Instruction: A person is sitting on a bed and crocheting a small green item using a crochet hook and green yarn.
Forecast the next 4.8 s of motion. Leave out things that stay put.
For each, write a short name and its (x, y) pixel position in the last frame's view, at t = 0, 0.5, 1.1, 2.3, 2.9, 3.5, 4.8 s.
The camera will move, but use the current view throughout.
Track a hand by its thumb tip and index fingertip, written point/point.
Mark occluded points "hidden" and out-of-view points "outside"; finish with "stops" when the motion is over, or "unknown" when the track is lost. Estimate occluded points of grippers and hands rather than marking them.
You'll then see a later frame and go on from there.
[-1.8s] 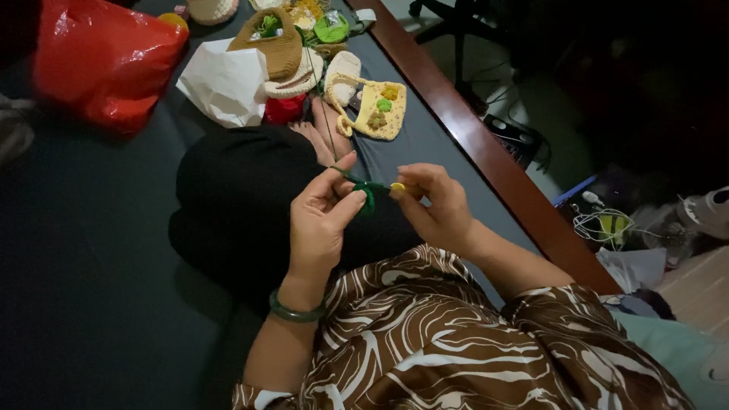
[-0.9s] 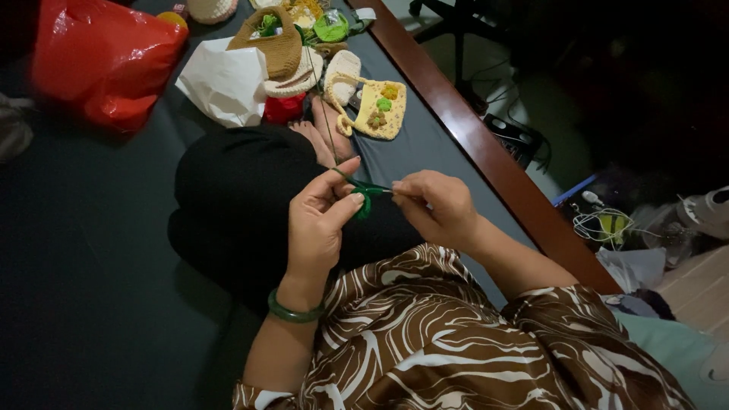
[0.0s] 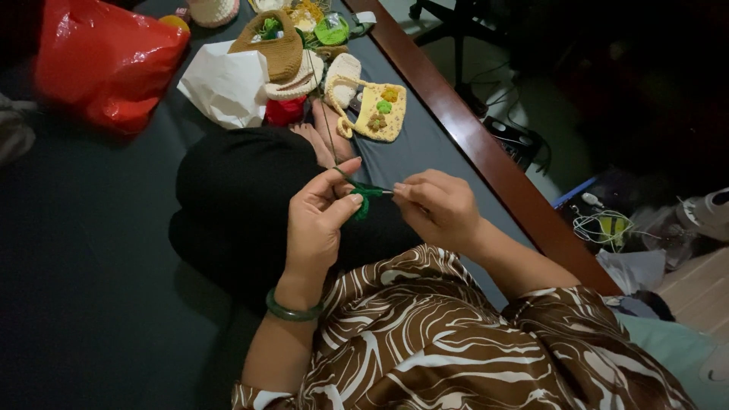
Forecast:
small green crochet piece with yarn: (361, 202) (365, 200) (359, 202) (379, 197) (373, 203) (372, 199) (377, 203)
left hand: (361, 197)/(354, 162) (364, 197)/(355, 158) (359, 198)/(357, 161) (375, 194)/(381, 169) (368, 196)/(356, 163) (367, 194)/(355, 163) (373, 196)/(369, 167)
right hand: (394, 193)/(395, 193) (396, 192)/(394, 191) (401, 200)/(401, 197) (400, 198)/(387, 189) (396, 199)/(395, 178) (397, 192)/(392, 185) (406, 203)/(380, 179)

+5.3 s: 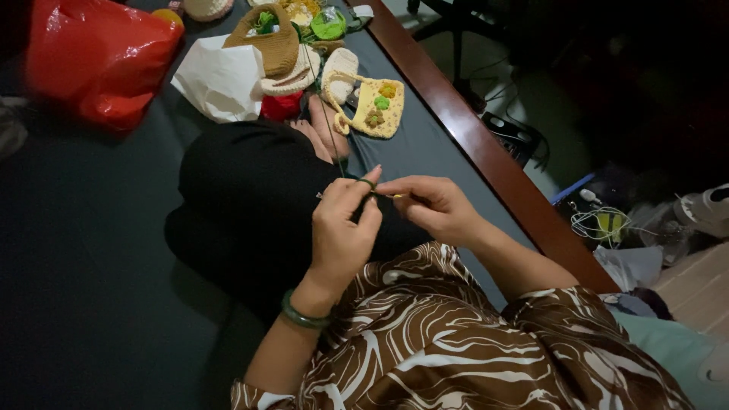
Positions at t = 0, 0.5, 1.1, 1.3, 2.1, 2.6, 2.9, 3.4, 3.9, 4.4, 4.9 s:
left hand: (372, 197)/(381, 169) (370, 195)/(358, 158) (365, 192)/(350, 157) (366, 191)/(353, 157) (363, 192)/(357, 160) (368, 191)/(365, 161) (373, 199)/(380, 168) (371, 195)/(362, 161) (365, 191)/(352, 156) stops
right hand: (403, 205)/(380, 189) (390, 197)/(386, 173) (398, 190)/(395, 173) (396, 189)/(390, 181) (400, 195)/(397, 189) (400, 195)/(386, 177) (403, 204)/(379, 188) (395, 201)/(392, 178) (395, 189)/(388, 175) (397, 184)/(393, 179) (405, 192)/(400, 182)

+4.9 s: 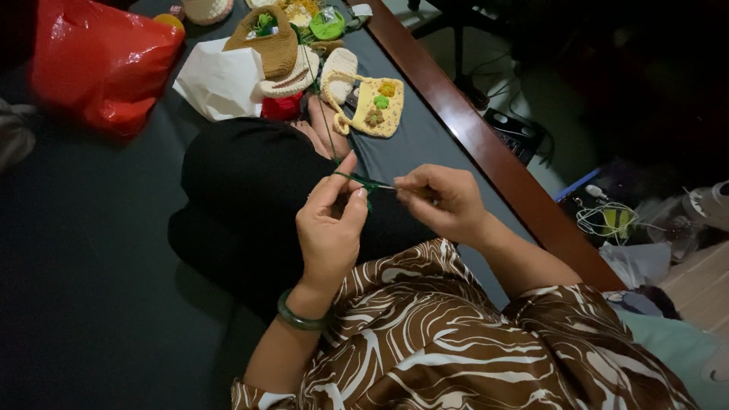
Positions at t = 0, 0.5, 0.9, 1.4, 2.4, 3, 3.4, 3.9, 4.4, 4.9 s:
small green crochet piece with yarn: (368, 195) (376, 199) (378, 198) (379, 196) (377, 196) (373, 196) (371, 198) (379, 199) stops
left hand: (362, 194)/(352, 159) (369, 194)/(364, 161) (366, 198)/(367, 164) (377, 192)/(371, 161) (373, 191)/(352, 153) (372, 194)/(354, 156) (371, 197)/(358, 159) (378, 198)/(371, 165) (377, 200)/(378, 166) (373, 192)/(356, 154)
right hand: (404, 192)/(398, 182) (401, 196)/(394, 190) (408, 200)/(378, 179) (406, 197)/(382, 178) (400, 196)/(400, 168) (398, 192)/(405, 161) (405, 191)/(405, 161) (406, 194)/(384, 170) (409, 200)/(383, 189) (393, 195)/(389, 173)

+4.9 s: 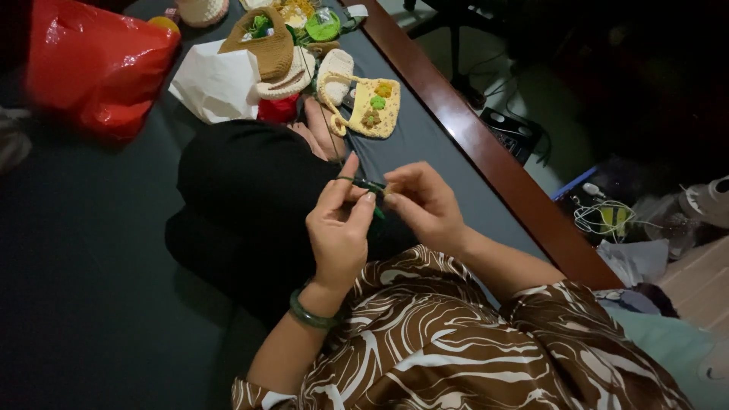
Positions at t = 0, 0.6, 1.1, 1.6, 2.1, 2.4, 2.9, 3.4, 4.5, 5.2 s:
small green crochet piece with yarn: (378, 203) (370, 205) (364, 205) (368, 204) (373, 202) (378, 207) (369, 212) (358, 217) (368, 181) (362, 186)
left hand: (369, 195)/(352, 157) (364, 200)/(345, 162) (361, 201)/(347, 162) (363, 201)/(359, 163) (372, 203)/(379, 164) (371, 203)/(364, 164) (364, 204)/(359, 165) (360, 208)/(371, 172) (380, 193)/(369, 173) (364, 197)/(359, 172)
right hand: (389, 197)/(385, 175) (395, 196)/(398, 171) (397, 197)/(398, 169) (402, 197)/(384, 172) (405, 202)/(377, 193) (390, 194)/(380, 183) (396, 194)/(399, 165) (400, 198)/(398, 164) (396, 178)/(375, 152) (394, 181)/(371, 158)

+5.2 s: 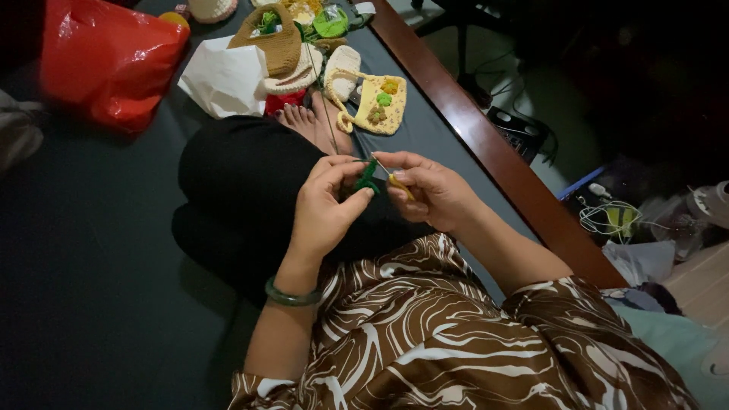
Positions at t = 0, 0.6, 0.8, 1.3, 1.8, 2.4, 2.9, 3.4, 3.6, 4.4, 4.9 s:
yellow-handled crochet hook: (394, 180) (387, 182) (390, 181) (391, 179) (394, 179) (370, 112) (297, 239) (322, 231) (305, 188) (328, 216) (335, 239)
small green crochet piece with yarn: (367, 180) (367, 185) (371, 188) (375, 192) (376, 192) (363, 134) (287, 271) (311, 247) (303, 221) (319, 239) (320, 246)
left hand: (369, 191)/(364, 166) (369, 195)/(362, 166) (372, 198)/(369, 165) (369, 201)/(372, 164) (370, 204)/(373, 165) (272, 115)/(287, 131) (186, 309)/(176, 305) (293, 234)/(287, 194) (290, 199)/(282, 159) (318, 223)/(313, 204) (317, 250)/(310, 234)
right hand: (398, 176)/(377, 153) (379, 194)/(370, 153) (382, 191)/(376, 149) (387, 190)/(378, 156) (388, 189)/(378, 157) (363, 135)/(322, 101) (289, 263)/(254, 255) (328, 235)/(314, 200) (313, 188)/(301, 170) (332, 218)/(322, 204) (340, 243)/(328, 225)

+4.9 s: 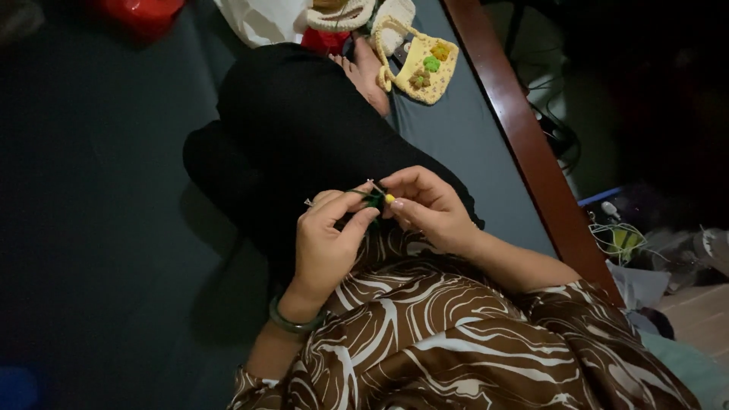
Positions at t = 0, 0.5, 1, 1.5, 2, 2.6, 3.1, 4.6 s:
small green crochet piece with yarn: (375, 203) (373, 202) (377, 208) (369, 226) (356, 209) (355, 210) (357, 212) (362, 211)
left hand: (375, 206)/(372, 188) (375, 208)/(359, 167) (380, 214)/(345, 150) (366, 209)/(327, 146) (359, 207)/(329, 153) (362, 202)/(343, 154) (363, 205)/(354, 161) (371, 195)/(348, 164)
right hand: (393, 204)/(383, 182) (400, 192)/(389, 171) (393, 200)/(379, 186) (392, 206)/(377, 194) (408, 197)/(373, 198) (405, 202)/(372, 197) (410, 205)/(376, 196) (397, 203)/(384, 177)

